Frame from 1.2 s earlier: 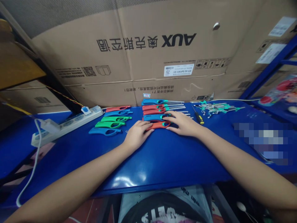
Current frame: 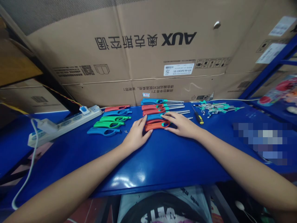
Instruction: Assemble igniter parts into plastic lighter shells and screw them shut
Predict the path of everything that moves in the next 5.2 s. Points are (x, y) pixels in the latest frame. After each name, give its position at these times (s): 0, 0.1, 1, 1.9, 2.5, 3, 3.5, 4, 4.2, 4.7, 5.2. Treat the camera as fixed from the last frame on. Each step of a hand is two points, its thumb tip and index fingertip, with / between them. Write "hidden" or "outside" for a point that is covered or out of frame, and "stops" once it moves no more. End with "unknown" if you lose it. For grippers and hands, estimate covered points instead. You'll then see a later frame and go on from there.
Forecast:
blue lighter shell cover half: (103, 131) (103, 131) (103, 131) (103, 131) (103, 131) (107, 132) (110, 134) (168, 152) (170, 146) (161, 139) (165, 132)
blue lighter shell base half: (103, 133) (103, 133) (103, 133) (103, 133) (103, 133) (107, 134) (110, 135) (169, 155) (170, 148) (161, 141) (162, 140)
left hand: (151, 130)/(148, 115) (151, 130)/(148, 115) (150, 129)/(147, 114) (149, 130)/(146, 115) (150, 133)/(146, 118) (119, 124)/(114, 126) (104, 138)/(105, 140) (168, 159)/(167, 156) (166, 151)/(167, 149) (159, 145)/(161, 131) (158, 144)/(159, 126)
right hand: (166, 129)/(160, 117) (166, 128)/(160, 117) (164, 125)/(161, 111) (166, 127)/(166, 117) (166, 128)/(164, 114) (175, 115)/(167, 110) (174, 117)/(166, 111) (166, 146)/(166, 144) (169, 153)/(167, 147) (178, 144)/(177, 142) (176, 129)/(182, 131)

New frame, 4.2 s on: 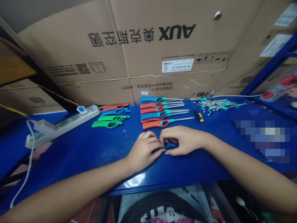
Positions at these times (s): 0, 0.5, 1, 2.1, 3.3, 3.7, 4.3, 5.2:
blue lighter shell cover half: (169, 145) (160, 138) (164, 131) (160, 134) stops
blue lighter shell base half: (169, 147) (160, 141) (161, 139) (165, 146) (164, 145) (164, 145) (164, 144) (159, 144)
metal igniter tube with wires: hidden hidden hidden hidden hidden hidden (217, 90) (164, 129)
left hand: (165, 150)/(166, 148) (158, 144)/(160, 130) (157, 143)/(157, 125) (156, 152)/(156, 145) (157, 150)/(156, 144) (157, 151)/(156, 145) (155, 150)/(156, 144) (152, 133)/(152, 129)
right hand: (168, 152)/(166, 146) (177, 142)/(176, 141) (175, 127)/(182, 130) (227, 108)/(225, 103) (229, 111)/(222, 107) unknown

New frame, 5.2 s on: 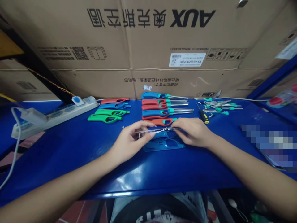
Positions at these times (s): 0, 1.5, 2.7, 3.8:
metal igniter tube with wires: (168, 129) (166, 131) (166, 137) (161, 139)
left hand: (155, 133)/(154, 128) (153, 134)/(154, 136) (156, 142)/(162, 139) (158, 143)/(158, 141)
right hand: (176, 129)/(171, 128) (175, 131)/(170, 130) (173, 136)/(167, 135) (165, 142)/(160, 141)

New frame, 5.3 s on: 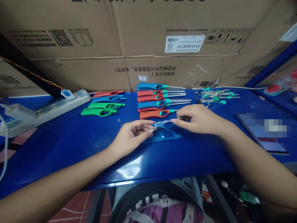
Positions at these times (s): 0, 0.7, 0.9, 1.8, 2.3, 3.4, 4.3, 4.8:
metal igniter tube with wires: (171, 121) (178, 127) (179, 129) (179, 130) (178, 131) (173, 134) (175, 131) (165, 136)
left hand: (155, 131)/(155, 123) (162, 137)/(163, 142) (160, 135)/(161, 133) (158, 134)/(163, 132) (158, 133)/(162, 131) (156, 132)/(159, 131) (146, 147)/(161, 131) (150, 140)/(160, 128)
right hand: (172, 122)/(185, 124) (175, 130)/(183, 126) (176, 132)/(184, 130) (183, 130)/(181, 131) (182, 130)/(184, 133) (184, 131)/(185, 140) (176, 136)/(176, 134) (168, 138)/(167, 140)

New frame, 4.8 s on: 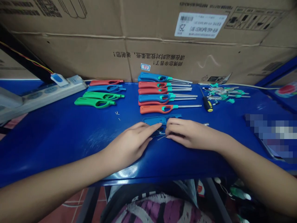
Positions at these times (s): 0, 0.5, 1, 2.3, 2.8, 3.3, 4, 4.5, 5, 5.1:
metal igniter tube with wires: (167, 134) (168, 132) (172, 132) (174, 130) (176, 131) (186, 134) stops
small teal plastic trigger: hidden hidden hidden hidden hidden hidden hidden (226, 97) (200, 115) (198, 117)
left hand: (150, 138)/(162, 125) (153, 139)/(163, 124) (151, 141)/(164, 131) (147, 140)/(159, 135) (145, 140)/(159, 135) (145, 139)/(159, 135) (150, 139)/(157, 135) (155, 139)/(161, 137) stops
right hand: (170, 137)/(168, 138) (166, 129)/(164, 131) (172, 132)/(168, 133) (174, 133)/(171, 132) (178, 130)/(182, 133) (217, 94)/(216, 92) (229, 103)/(230, 100) (221, 102)/(221, 96) (192, 111)/(198, 113) (192, 111)/(199, 116)

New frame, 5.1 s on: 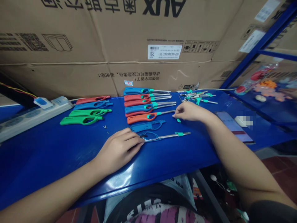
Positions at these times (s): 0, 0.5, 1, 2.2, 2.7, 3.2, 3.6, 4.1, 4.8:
blue lighter shell base half: (148, 136) (147, 136) (146, 137) (142, 140) stops
small teal plastic trigger: (178, 120) (175, 121) (174, 123) (148, 138) (146, 139) (145, 138) stops
left hand: (142, 144)/(146, 143) (143, 145)/(145, 147) (143, 144)/(145, 138) (143, 146)/(144, 139) (143, 146)/(144, 139) (143, 145)/(143, 139) (143, 146)/(143, 136) (144, 146)/(146, 137) (145, 151)/(149, 141)
right hand: (173, 116)/(178, 119) (179, 121)/(176, 120) (179, 126)/(179, 123) (156, 137)/(157, 139) (153, 138)/(153, 140) (152, 138)/(155, 140) (154, 138)/(155, 141) (154, 139)/(156, 141) (154, 144)/(150, 142)

